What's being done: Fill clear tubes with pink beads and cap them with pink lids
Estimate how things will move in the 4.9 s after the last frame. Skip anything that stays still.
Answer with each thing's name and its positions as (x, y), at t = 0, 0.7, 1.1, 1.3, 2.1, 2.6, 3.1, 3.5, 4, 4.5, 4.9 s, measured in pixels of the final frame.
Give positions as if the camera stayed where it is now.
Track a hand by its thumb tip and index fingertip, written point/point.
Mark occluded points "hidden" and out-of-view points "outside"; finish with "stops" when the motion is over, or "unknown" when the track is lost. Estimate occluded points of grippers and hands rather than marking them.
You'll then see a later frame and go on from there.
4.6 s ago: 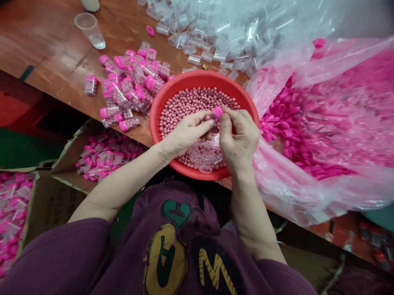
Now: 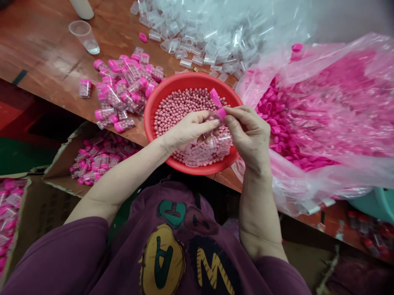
clear plastic tube: (214, 120) (211, 124) (209, 125) (213, 121) (209, 105) (218, 114) (214, 124) (218, 123) (211, 117) (211, 124) (210, 127)
pink flip lid: (220, 109) (216, 114) (238, 112) (233, 108) (227, 107) (227, 107) (221, 120) (225, 118) (217, 110) (216, 114) (214, 117)
left hand: (231, 121)/(219, 125) (234, 119)/(218, 126) (231, 115)/(222, 122) (229, 107)/(221, 114) (220, 112)/(216, 105) (229, 115)/(223, 114) (226, 121)/(222, 123) (232, 124)/(223, 126) (222, 114)/(218, 116) (217, 117)/(217, 117) (218, 118)/(216, 122)
right hand: (224, 115)/(218, 111) (225, 123)/(216, 115) (243, 96)/(219, 100) (236, 103)/(224, 94) (225, 115)/(229, 93) (232, 112)/(226, 106) (229, 125)/(219, 121) (221, 124)/(219, 110) (205, 125)/(210, 99) (202, 130)/(216, 102) (200, 129)/(210, 113)

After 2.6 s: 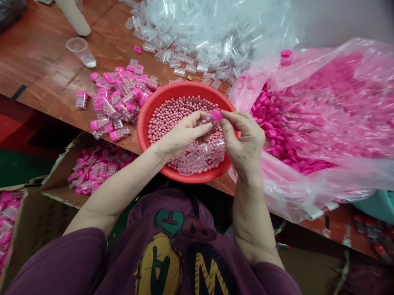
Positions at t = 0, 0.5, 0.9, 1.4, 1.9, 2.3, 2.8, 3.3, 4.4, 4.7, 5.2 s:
clear plastic tube: (209, 121) (206, 131) (209, 130) (203, 124) (204, 131) (203, 134) (197, 114) (150, 86) hidden hidden hidden
pink flip lid: (216, 115) (212, 127) (215, 125) (208, 117) (208, 120) (206, 124) (200, 103) hidden hidden hidden hidden
clear plastic tube: hidden hidden hidden hidden hidden hidden hidden (186, 142) (204, 121) (207, 123) (214, 128)
clear plastic tube: hidden hidden hidden hidden hidden hidden hidden hidden (209, 113) (212, 111) (196, 117)
left hand: (219, 122)/(214, 121) (217, 128)/(213, 130) (222, 132)/(214, 133) (213, 121)/(209, 123) (209, 124)/(208, 124) (210, 124)/(207, 129) (207, 109)/(201, 116) (158, 95)/(166, 85) (212, 121)/(213, 118) (218, 125)/(220, 116) (191, 134)/(193, 137)
right hand: (221, 119)/(215, 114) (219, 132)/(209, 128) (212, 131)/(209, 117) (198, 132)/(201, 107) (196, 137)/(207, 110) (194, 136)/(202, 120) (182, 120)/(191, 97) (190, 145)/(189, 145) (207, 122)/(205, 120) (211, 125)/(206, 126) (277, 122)/(272, 124)

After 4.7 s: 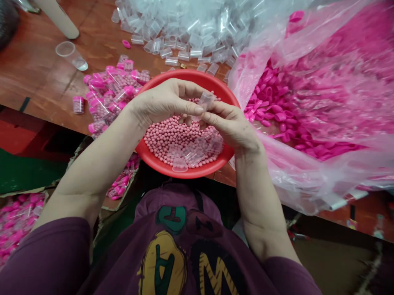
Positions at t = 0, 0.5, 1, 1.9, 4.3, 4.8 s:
clear plastic tube: (196, 113) (205, 118) (213, 122) (195, 118) hidden hidden
clear plastic tube: (206, 100) (190, 106) stops
left hand: (207, 115)/(210, 104) (187, 128)/(190, 130) (218, 123)/(216, 119) (202, 114)/(201, 117) unknown
right hand: (198, 115)/(197, 117) (283, 103)/(278, 106) unknown

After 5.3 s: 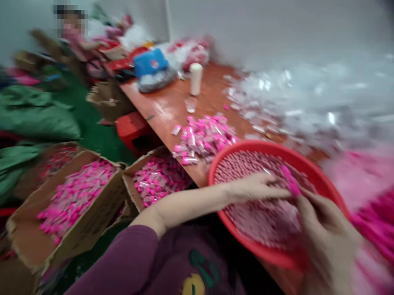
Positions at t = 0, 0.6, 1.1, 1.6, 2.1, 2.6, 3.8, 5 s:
clear plastic tube: hidden (273, 191) (274, 193) (277, 196) (291, 221) (282, 200) hidden hidden
pink flip lid: hidden (285, 187) (286, 189) (290, 192) (304, 220) (295, 193) hidden hidden
clear plastic tube: (268, 174) (268, 174) (268, 174) (268, 174) (268, 174) (268, 174) (268, 181) (291, 204)

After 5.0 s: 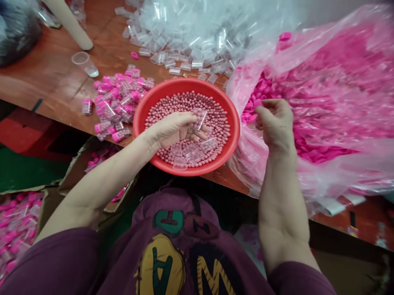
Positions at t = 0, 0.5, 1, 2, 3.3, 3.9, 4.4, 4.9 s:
clear plastic tube: (199, 120) (187, 131) (186, 133) (186, 128) (181, 134) (190, 136) (184, 113) hidden
pink flip lid: (258, 104) (194, 119) (192, 120) (187, 120) (188, 131) (196, 132) (184, 102) hidden
left hand: (202, 120)/(204, 123) (189, 116)/(191, 127) (189, 116)/(189, 128) (188, 122)/(189, 128) (193, 128)/(189, 136) (198, 130)/(195, 137) (187, 102)/(185, 112) (169, 106)/(172, 98)
right hand: (255, 106)/(259, 106) (192, 111)/(196, 115) (187, 119)/(194, 119) (184, 122)/(186, 116) (242, 90)/(200, 91) (208, 87)/(184, 91) (176, 122)/(176, 94) (189, 119)/(186, 118)

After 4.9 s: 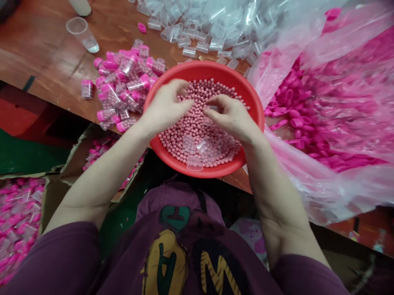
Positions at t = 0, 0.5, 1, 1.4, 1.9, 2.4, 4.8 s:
clear plastic tube: hidden hidden (223, 107) (213, 121) (204, 124) (203, 124) hidden
pink flip lid: hidden hidden (281, 116) (252, 101) (208, 112) (208, 114) hidden
left hand: (184, 96)/(188, 86) (193, 107)/(193, 113) (224, 116)/(233, 108) (214, 111)/(225, 105) (213, 114)/(215, 120) (214, 115)/(213, 121) (141, 70)/(142, 45)
right hand: (205, 112)/(201, 111) (253, 97)/(246, 95) (277, 121)/(278, 118) (246, 98)/(241, 96) (208, 110)/(204, 108) (213, 110)/(203, 111) (252, 108)/(248, 113)

